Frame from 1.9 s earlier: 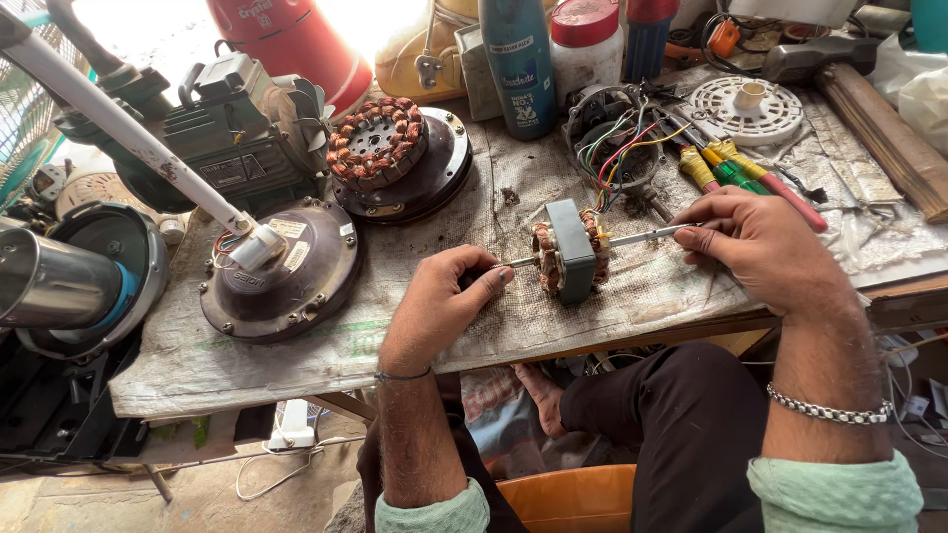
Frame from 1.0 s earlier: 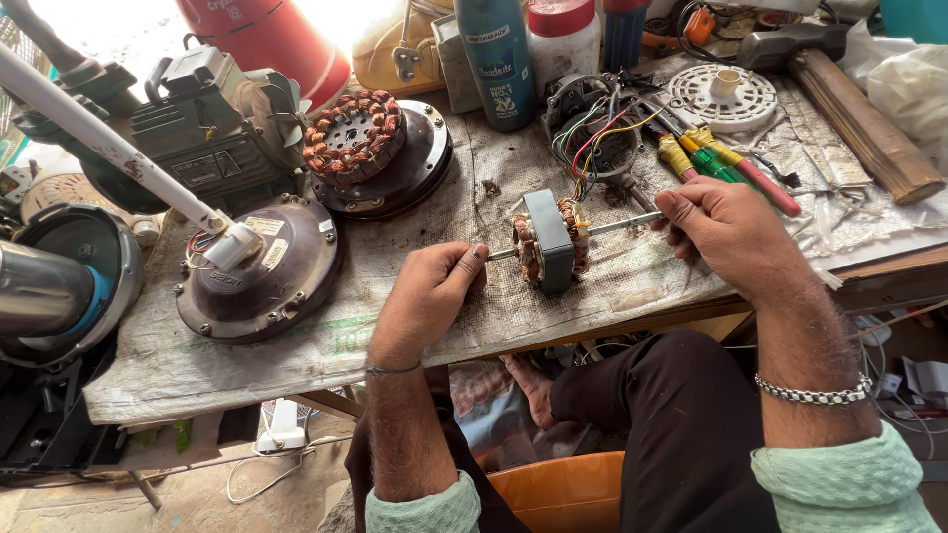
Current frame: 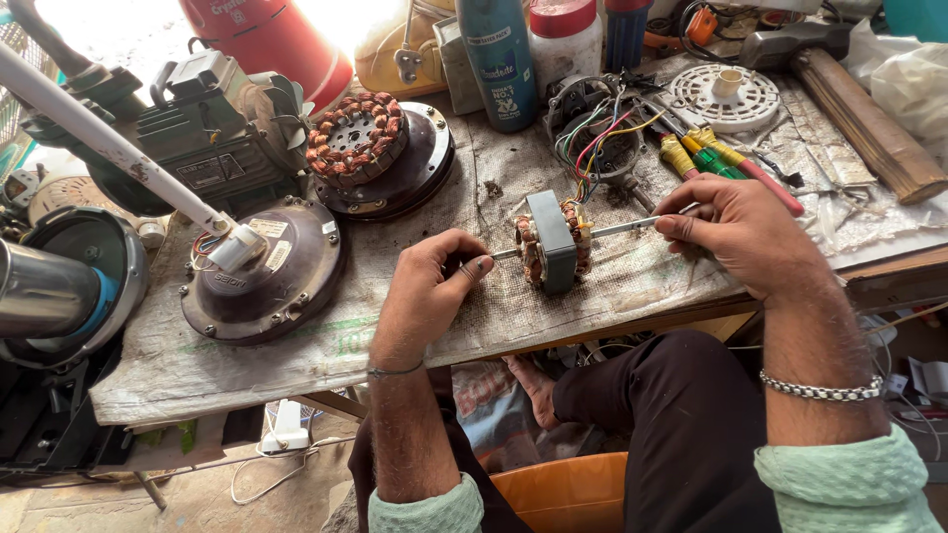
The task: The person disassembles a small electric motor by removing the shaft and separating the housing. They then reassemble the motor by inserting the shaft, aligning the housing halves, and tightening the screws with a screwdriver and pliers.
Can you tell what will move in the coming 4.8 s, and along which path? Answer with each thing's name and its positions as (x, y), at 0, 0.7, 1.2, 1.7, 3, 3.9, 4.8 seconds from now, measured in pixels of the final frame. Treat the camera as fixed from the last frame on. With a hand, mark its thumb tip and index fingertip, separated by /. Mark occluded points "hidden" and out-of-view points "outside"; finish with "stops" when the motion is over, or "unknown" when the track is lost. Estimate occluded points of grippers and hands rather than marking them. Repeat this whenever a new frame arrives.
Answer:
left hand: (493, 262)/(488, 256) (487, 262)/(483, 258) (474, 240)/(471, 269) (501, 270)/(497, 237) (515, 254)/(514, 241) (511, 243)/(514, 242) (473, 245)/(463, 281)
right hand: (660, 223)/(653, 217) (654, 226)/(651, 221) (654, 209)/(647, 227) (648, 226)/(643, 216) (648, 227)/(641, 213) (652, 222)/(645, 216) (654, 193)/(676, 232)

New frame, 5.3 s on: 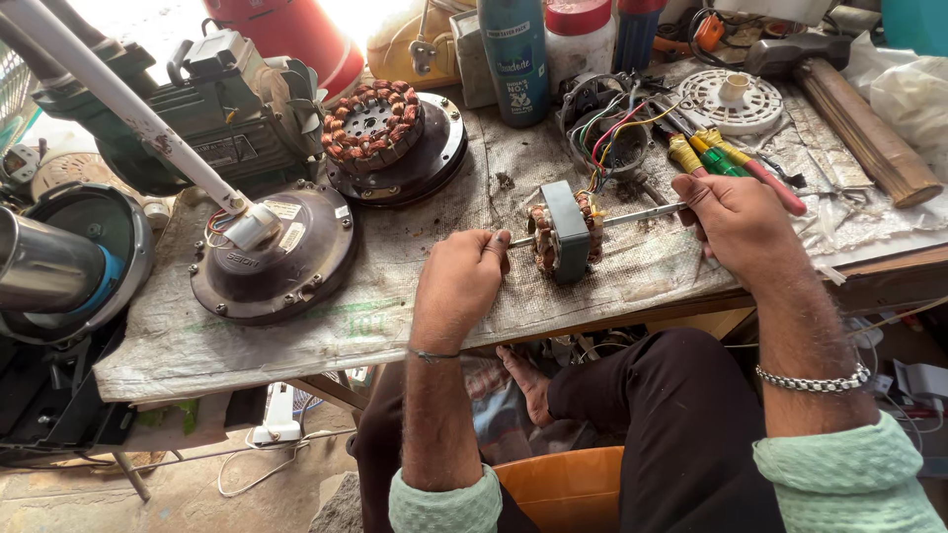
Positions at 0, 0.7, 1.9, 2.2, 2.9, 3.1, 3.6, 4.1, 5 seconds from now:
steel motor shaft with rotor: (581, 228) (580, 229) (589, 225) (586, 225) (589, 225) (586, 226) (581, 225) (569, 228) (517, 239)
left hand: (503, 238)/(497, 266) (511, 240)/(515, 242) (525, 242)/(531, 240) (539, 242)/(540, 226) (544, 238)/(547, 212) (500, 214)/(493, 205) (509, 244)/(507, 245) (491, 247)/(491, 247) (449, 237)/(459, 253)
right hand: (682, 183)/(681, 215) (668, 214)/(659, 204) (620, 231)/(620, 207) (620, 233)/(615, 204) (622, 231)/(619, 206) (629, 232)/(623, 207) (639, 221)/(637, 202) (657, 213)/(659, 203) (614, 231)/(613, 209)

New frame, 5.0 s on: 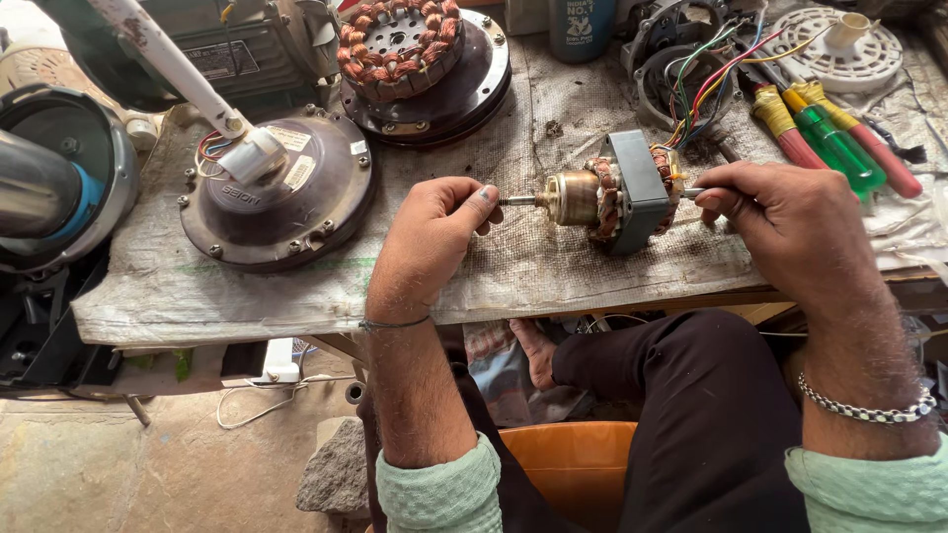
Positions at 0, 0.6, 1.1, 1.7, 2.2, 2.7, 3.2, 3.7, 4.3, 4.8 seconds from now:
steel motor shaft with rotor: (578, 198) (574, 200) (579, 204) (610, 197) (618, 195) stops
left hand: (496, 189)/(504, 209) (495, 196)/(498, 223) (502, 204)/(504, 224) (524, 208)/(522, 217) (585, 229)/(567, 188) (576, 215)/(565, 183) (557, 225)/(546, 169) (578, 219)/(544, 147) (545, 220)/(539, 170) (566, 221)/(572, 180)
right hand: (701, 198)/(703, 171) (701, 190)/(699, 170) (702, 189)/(705, 171) (722, 174)/(722, 168) stops

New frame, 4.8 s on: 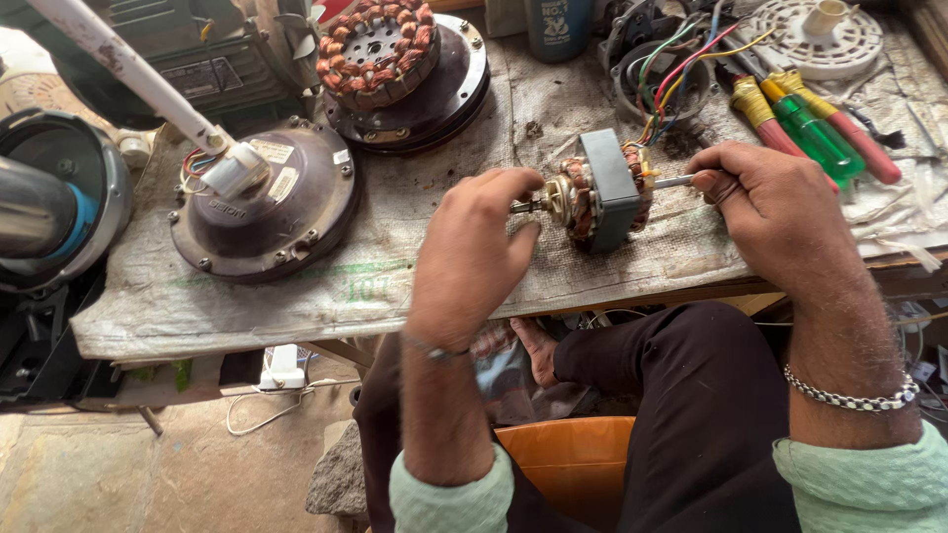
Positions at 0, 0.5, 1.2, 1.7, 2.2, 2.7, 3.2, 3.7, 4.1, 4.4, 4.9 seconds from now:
steel motor shaft with rotor: (595, 194) (601, 193) (609, 190) (612, 190) (611, 191) (612, 190) (623, 186) (638, 185) (635, 185) stops
left hand: (538, 223)/(541, 183) (558, 213)/(556, 193) (556, 207)/(559, 191) (520, 174)/(519, 179) (518, 207)/(516, 192) (541, 215)/(537, 187) (540, 212)/(543, 193) (596, 204)/(599, 172) (594, 205)/(598, 167) (592, 210)/(595, 169) (587, 210)/(592, 170)
right hand: (697, 173)/(695, 163) (713, 165)/(707, 165) (710, 157)/(710, 168) (709, 156)/(712, 171) (714, 159)/(707, 164) (714, 168)/(703, 161) (737, 164)/(720, 158) (676, 201)/(680, 166) (666, 204)/(665, 160) (660, 214)/(655, 166) (657, 212)/(655, 171)

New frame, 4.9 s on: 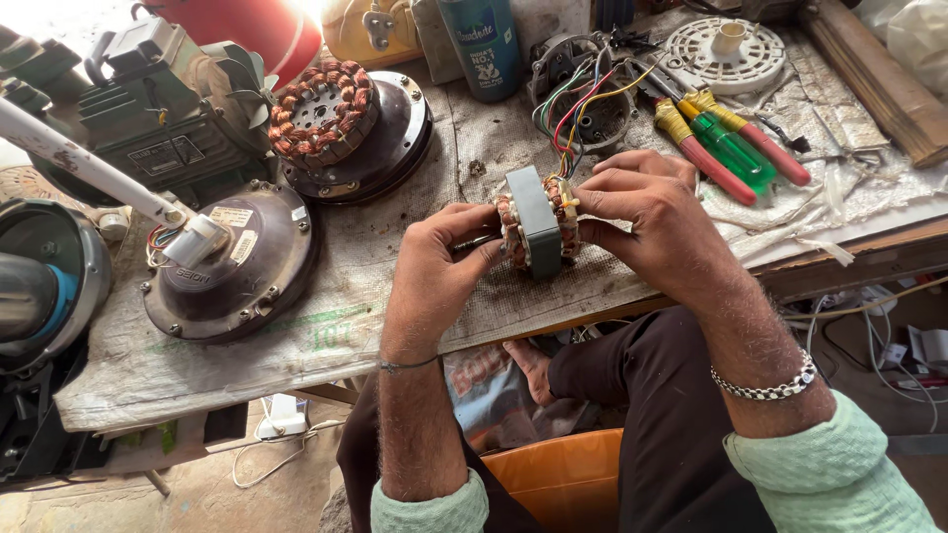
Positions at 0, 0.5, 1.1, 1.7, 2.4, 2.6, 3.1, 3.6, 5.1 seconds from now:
left hand: (508, 247)/(509, 210) (508, 248)/(507, 211) (508, 248)/(507, 211) (507, 245)/(506, 208) (456, 254)/(461, 245) (459, 252)/(458, 243) (455, 241)/(456, 263) (460, 251)/(458, 253) (458, 241)/(457, 254)
right hand: (576, 240)/(568, 203) (573, 237)/(563, 203) (574, 238)/(567, 207) (572, 239)/(562, 203) (640, 197)/(628, 181) (648, 199)/(638, 180) (650, 172)/(635, 174) (656, 187)/(648, 196) (661, 185)/(654, 196)

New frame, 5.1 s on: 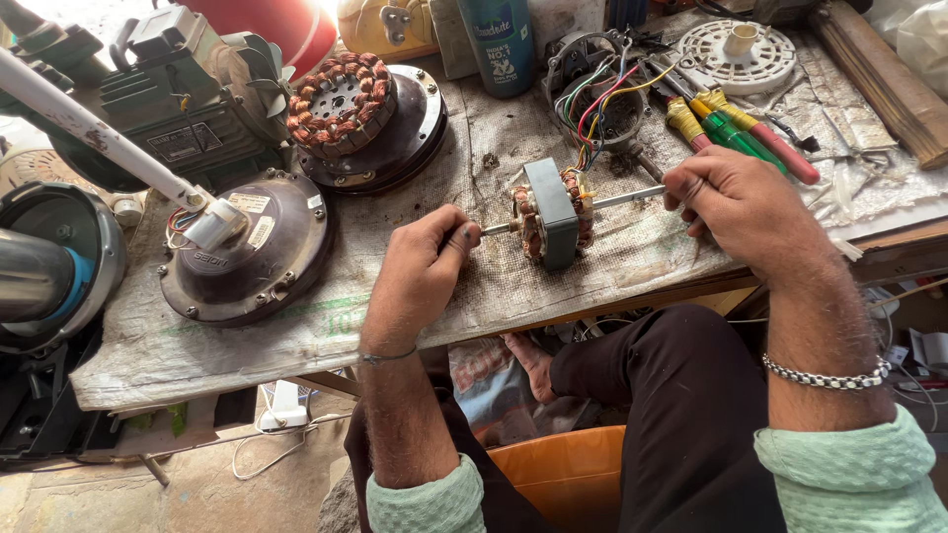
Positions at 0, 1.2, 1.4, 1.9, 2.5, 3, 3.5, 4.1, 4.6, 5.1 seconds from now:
steel motor shaft with rotor: (566, 212) (566, 211) (567, 212) (574, 208) (584, 204) (569, 210) (553, 214) (552, 214) (552, 213) (559, 210)
left hand: (477, 228)/(474, 241) (481, 218)/(472, 241) (485, 234)/(479, 234) (493, 227)/(486, 234) (512, 225)/(506, 224) (489, 228)/(487, 229) (476, 239)/(469, 232) (506, 237)/(503, 220) (458, 201)/(444, 246) (510, 234)/(507, 219)
right hand: (675, 178)/(667, 189) (672, 175)/(662, 182) (662, 193)/(660, 191) (678, 167)/(669, 185) (690, 156)/(680, 181) (669, 178)/(664, 191) (656, 202)/(645, 185) (657, 195)/(647, 184) (659, 194)/(648, 183) (666, 186)/(657, 176)

